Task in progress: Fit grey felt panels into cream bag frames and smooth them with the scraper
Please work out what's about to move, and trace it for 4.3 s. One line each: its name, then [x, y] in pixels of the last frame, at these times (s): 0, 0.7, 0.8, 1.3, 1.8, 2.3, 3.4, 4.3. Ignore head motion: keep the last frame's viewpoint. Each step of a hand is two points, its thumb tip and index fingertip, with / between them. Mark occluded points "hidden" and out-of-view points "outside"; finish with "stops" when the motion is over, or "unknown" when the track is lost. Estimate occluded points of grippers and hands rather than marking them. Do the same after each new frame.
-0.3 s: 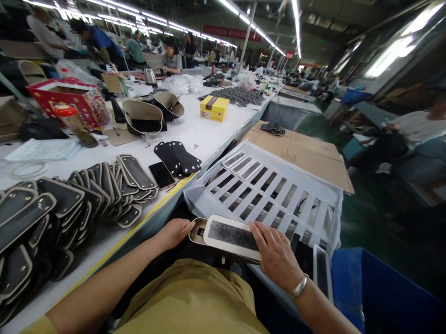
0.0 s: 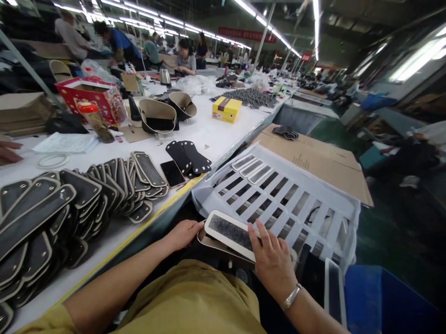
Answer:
grey felt panel with black lining: [244, 239] [241, 246] [243, 239] [242, 249] [238, 249] [239, 245] [241, 248] [242, 244]
left hand: [204, 222]/[196, 236] [203, 223]/[195, 237] [204, 223]/[194, 237] [203, 222]/[195, 237] [203, 223]/[196, 235] [201, 226]/[195, 233] [218, 263]/[230, 254] [247, 231]/[246, 233]
right hand: [260, 247]/[248, 226] [248, 259]/[242, 231] [245, 254]/[242, 227] [247, 266]/[233, 244] [251, 270]/[233, 251] [250, 260]/[230, 244] [272, 252]/[271, 256] [269, 245]/[269, 246]

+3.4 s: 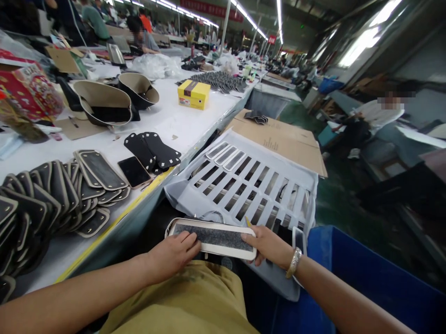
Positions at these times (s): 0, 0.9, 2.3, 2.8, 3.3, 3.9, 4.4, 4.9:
left hand: [190, 258]/[203, 246] [218, 220]/[218, 222] [232, 256]/[247, 239] [236, 251]/[246, 242] [231, 261]/[242, 245] [171, 226]/[164, 240] [171, 227]/[161, 235] [233, 268]/[242, 253]
right hand: [241, 236]/[241, 240] [240, 229]/[241, 230] unknown

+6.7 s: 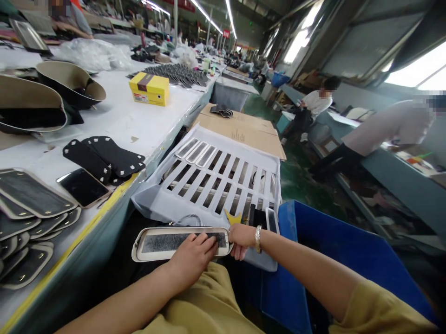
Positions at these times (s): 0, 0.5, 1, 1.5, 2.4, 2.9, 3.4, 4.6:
black bag frame with cream rim: [183, 246] [183, 244] [184, 246] [184, 243] [183, 244] [182, 242] [182, 246] [191, 242]
left hand: [211, 256]/[219, 246] [207, 255]/[218, 244] [208, 254]/[217, 248] [208, 253]/[216, 247] [205, 251]/[216, 246] [205, 249]/[215, 245] [202, 251]/[215, 246] [139, 237]/[134, 249]

